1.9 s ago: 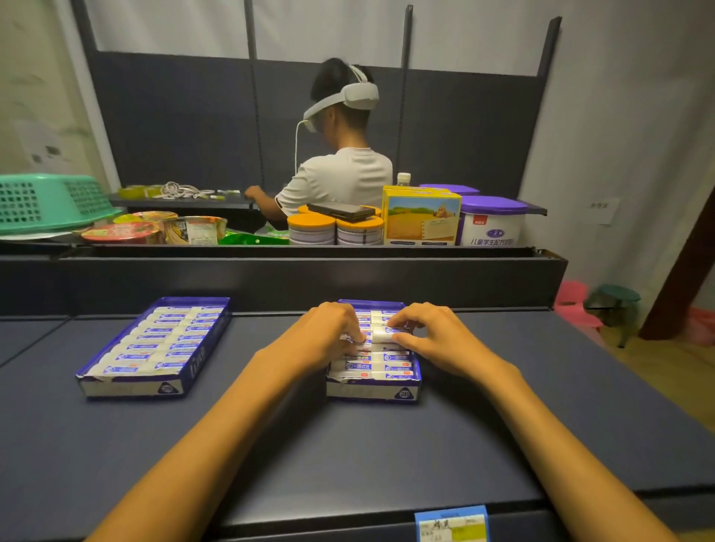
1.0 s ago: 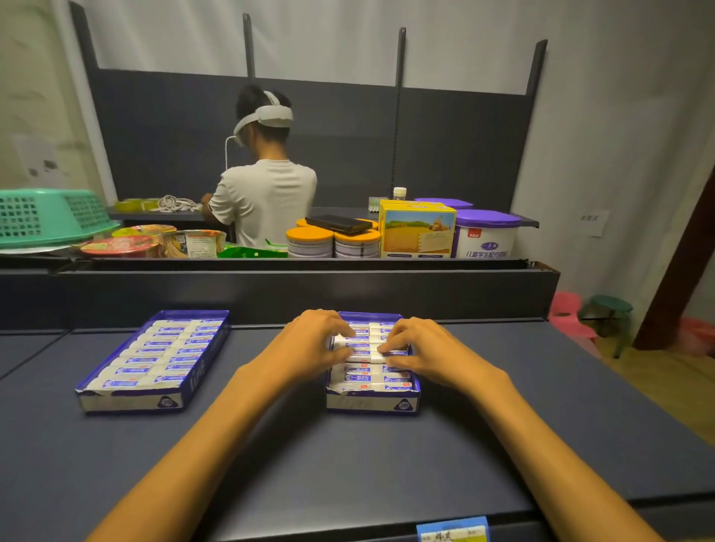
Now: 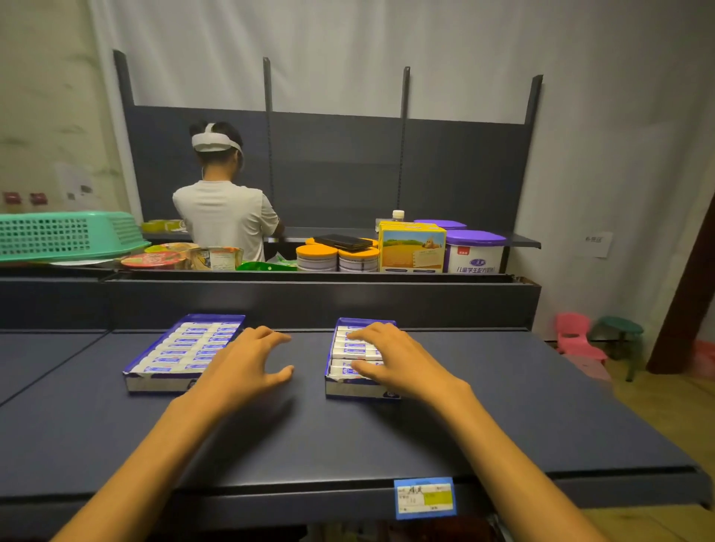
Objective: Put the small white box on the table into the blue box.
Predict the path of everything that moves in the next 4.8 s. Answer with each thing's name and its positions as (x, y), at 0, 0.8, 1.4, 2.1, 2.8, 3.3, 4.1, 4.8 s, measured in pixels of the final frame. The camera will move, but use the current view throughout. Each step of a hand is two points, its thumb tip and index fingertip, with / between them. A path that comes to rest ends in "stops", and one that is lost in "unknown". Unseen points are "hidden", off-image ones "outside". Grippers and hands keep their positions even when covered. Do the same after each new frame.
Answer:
left hand: (296, 364)/(291, 329) outside outside outside outside outside outside outside
right hand: (351, 360)/(347, 329) outside outside outside outside outside outside outside

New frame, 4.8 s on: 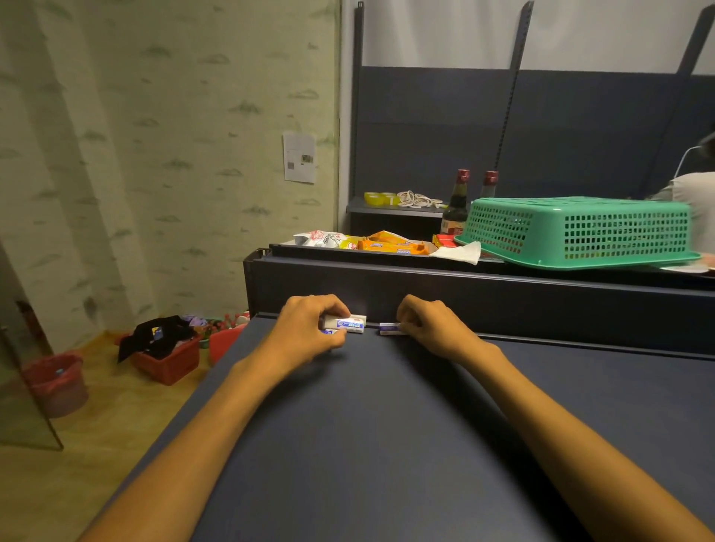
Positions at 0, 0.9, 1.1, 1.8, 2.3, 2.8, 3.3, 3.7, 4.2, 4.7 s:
small white box with blue label: (344, 324) (342, 357) (366, 371) outside outside outside outside outside outside outside
small white box with blue label: (392, 329) (437, 345) (463, 375) outside hidden hidden outside outside outside outside
left hand: (345, 335)/(348, 315) (342, 368)/(349, 347) (365, 383)/(373, 362) outside outside outside outside outside outside outside
right hand: (400, 325)/(398, 318) (423, 358)/(423, 335) (448, 392)/(448, 367) outside unknown

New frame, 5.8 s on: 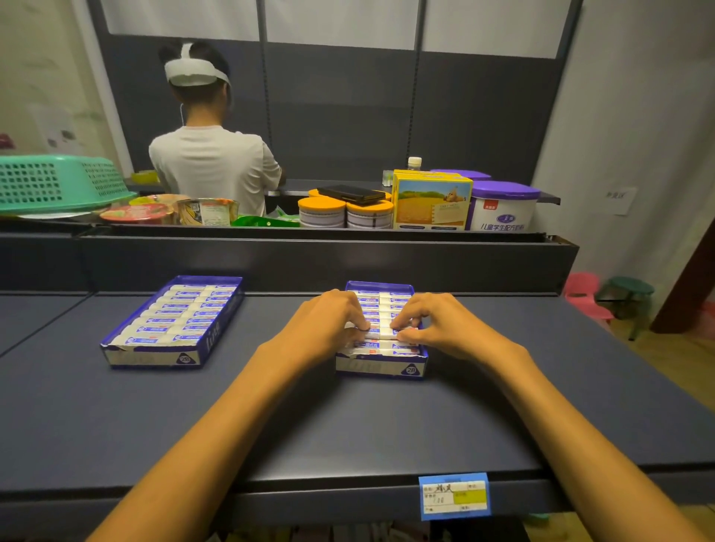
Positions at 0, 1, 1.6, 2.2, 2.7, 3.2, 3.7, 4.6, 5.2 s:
left hand: (366, 331)/(369, 320) (190, 356)/(187, 313) outside outside outside outside outside outside outside
right hand: (396, 334)/(390, 320) (271, 341)/(264, 308) outside outside outside outside outside outside outside

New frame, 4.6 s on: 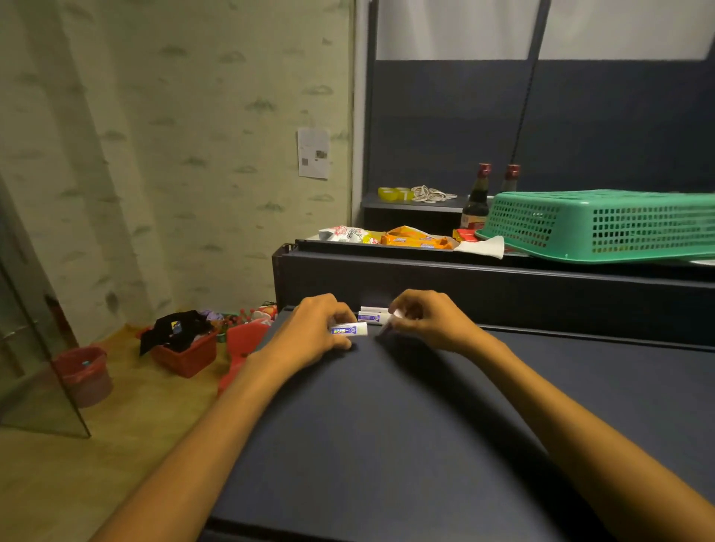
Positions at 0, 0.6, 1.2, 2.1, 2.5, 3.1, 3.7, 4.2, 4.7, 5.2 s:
small white box with blue label: (349, 330) (379, 361) (374, 384) outside outside outside outside outside outside outside
small white box with blue label: (392, 321) (464, 370) (471, 391) outside hidden hidden hidden outside outside outside
left hand: (355, 345)/(355, 322) (384, 385)/(392, 349) (382, 408)/(389, 389) outside outside outside outside outside outside outside
right hand: (392, 322)/(390, 312) (457, 355)/(458, 345) (471, 399)/(465, 385) outside unknown

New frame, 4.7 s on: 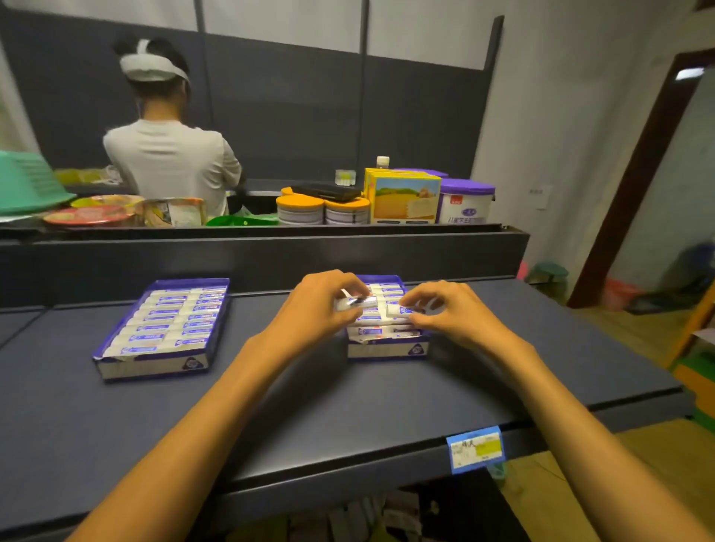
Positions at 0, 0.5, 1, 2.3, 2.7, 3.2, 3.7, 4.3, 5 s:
small white box with blue label: (356, 303) (366, 325) (365, 330) hidden hidden hidden hidden hidden hidden
small white box with blue label: (407, 311) (400, 324) (399, 327) hidden hidden hidden hidden hidden hidden
left hand: (362, 310)/(367, 293) (370, 329)/(375, 314) (366, 331)/(371, 314) (310, 325)/(296, 286) (92, 414)/(76, 362) unknown
right hand: (404, 318)/(401, 303) (401, 325)/(394, 312) (402, 328)/(391, 313) (360, 317)/(351, 284) (191, 378)/(180, 331) outside outside outside outside

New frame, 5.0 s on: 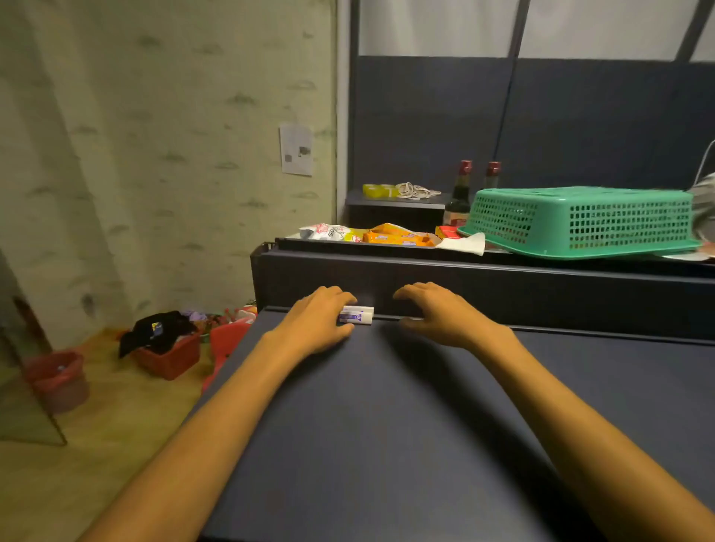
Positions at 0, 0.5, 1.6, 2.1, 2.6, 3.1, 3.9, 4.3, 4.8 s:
small white box with blue label: (355, 317) (354, 321) (349, 329) (376, 341) (478, 366) outside outside outside outside
small white box with blue label: (359, 310) (364, 313) (430, 324) (452, 339) (593, 395) outside outside outside outside
left hand: (355, 324)/(356, 298) (352, 324)/(356, 312) (358, 345)/(362, 323) (388, 354)/(390, 336) (497, 383)/(497, 364) outside outside outside outside
right hand: (399, 321)/(392, 291) (370, 320)/(361, 304) (425, 313)/(424, 301) (449, 338)/(449, 330) (580, 413)/(569, 378) outside outside outside outside

